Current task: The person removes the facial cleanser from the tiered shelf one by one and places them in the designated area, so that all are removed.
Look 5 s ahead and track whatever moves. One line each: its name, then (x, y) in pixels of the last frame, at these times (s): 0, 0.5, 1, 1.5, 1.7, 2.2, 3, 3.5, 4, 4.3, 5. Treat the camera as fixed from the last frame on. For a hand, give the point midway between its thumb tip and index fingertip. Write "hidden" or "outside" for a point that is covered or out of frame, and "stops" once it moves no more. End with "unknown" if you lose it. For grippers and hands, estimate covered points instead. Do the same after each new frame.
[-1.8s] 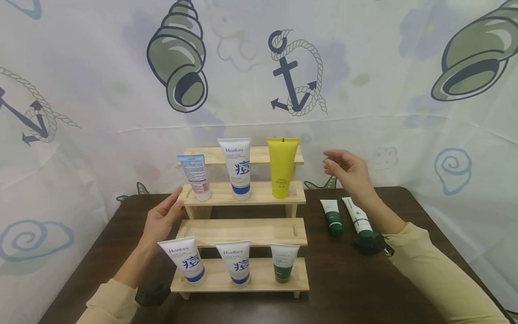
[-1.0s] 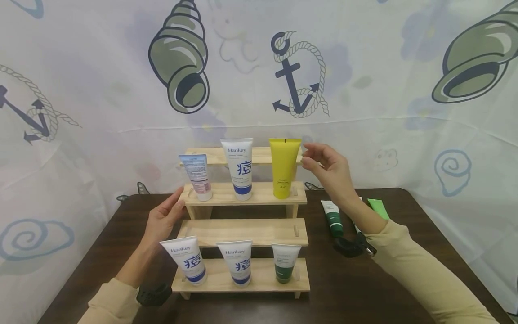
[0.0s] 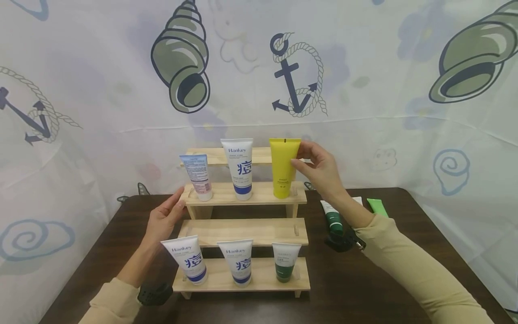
yellow cleanser tube: (283, 167) (283, 167) (285, 165) (291, 164) (299, 165) (327, 164) (370, 176) (392, 187) (405, 197) (408, 204) (406, 212)
right hand: (286, 154) (284, 155) (285, 153) (292, 153) (300, 152) (328, 151) (369, 164) (391, 173) (404, 182) (405, 188) (402, 196)

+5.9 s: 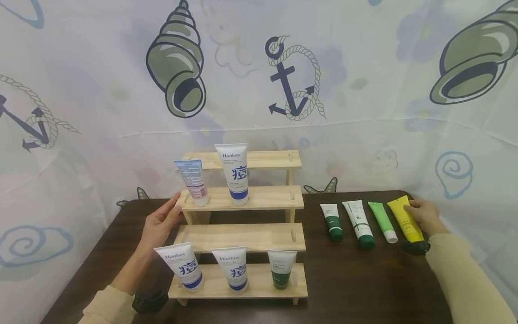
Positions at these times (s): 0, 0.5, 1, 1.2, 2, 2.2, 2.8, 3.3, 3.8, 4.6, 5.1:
right hand: (401, 205) (402, 206) (405, 209) (406, 210) (405, 192) (394, 177) (319, 154) (269, 156) (249, 155) (235, 157) (233, 159)

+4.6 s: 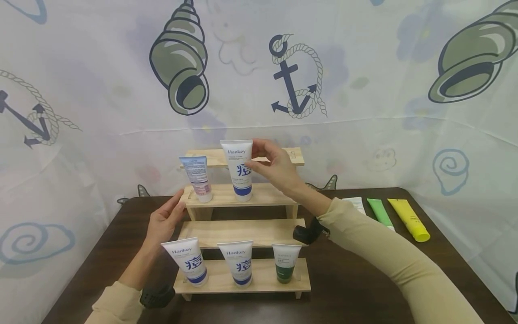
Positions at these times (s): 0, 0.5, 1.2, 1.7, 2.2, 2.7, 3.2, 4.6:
white and blue Hankey tube: (240, 170) (240, 170) (256, 169) (305, 176) (346, 208) (344, 248) (345, 268) (347, 273)
right hand: (240, 153) (237, 156) (255, 155) (305, 162) (343, 190) (338, 226) (337, 246) (339, 250)

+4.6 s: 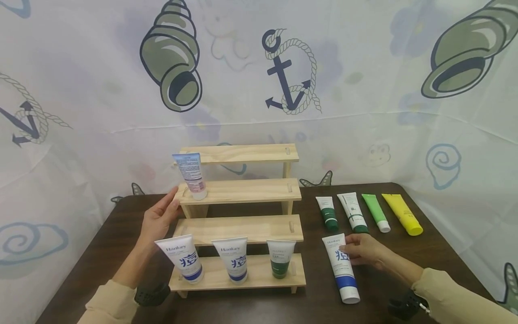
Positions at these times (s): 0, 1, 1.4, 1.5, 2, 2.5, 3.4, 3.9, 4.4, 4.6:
light blue and pink tube: (192, 176) (192, 176) (192, 176) (192, 176) (192, 176) (192, 176) (193, 176) (198, 172) (241, 157) (264, 159)
right hand: (334, 245) (334, 220) (295, 182) (281, 176) (220, 160) (198, 160) (188, 164) (195, 160) (240, 150) (263, 152)

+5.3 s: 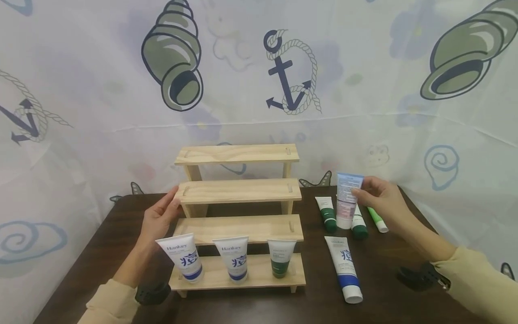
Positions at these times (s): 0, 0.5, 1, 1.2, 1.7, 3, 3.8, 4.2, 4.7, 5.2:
light blue and pink tube: (347, 200) (366, 240) (368, 257) (368, 260) (368, 263) (374, 256) (387, 259) stops
right hand: (345, 188) (358, 225) (361, 241) (361, 244) (359, 247) (365, 245) (361, 232) (334, 230) (307, 234) (294, 238)

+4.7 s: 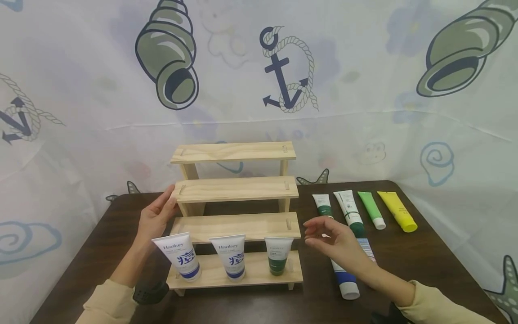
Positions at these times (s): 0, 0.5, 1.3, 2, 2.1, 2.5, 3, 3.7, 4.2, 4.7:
white and dark green tube: (278, 256) (278, 256) (278, 258) (283, 256) (287, 254) (310, 245) (354, 233) (393, 254) (392, 262) (391, 263)
right hand: (300, 233) (286, 237) (277, 246) (283, 242) (288, 241) (311, 232) (353, 215) (388, 233) (385, 242) (383, 242)

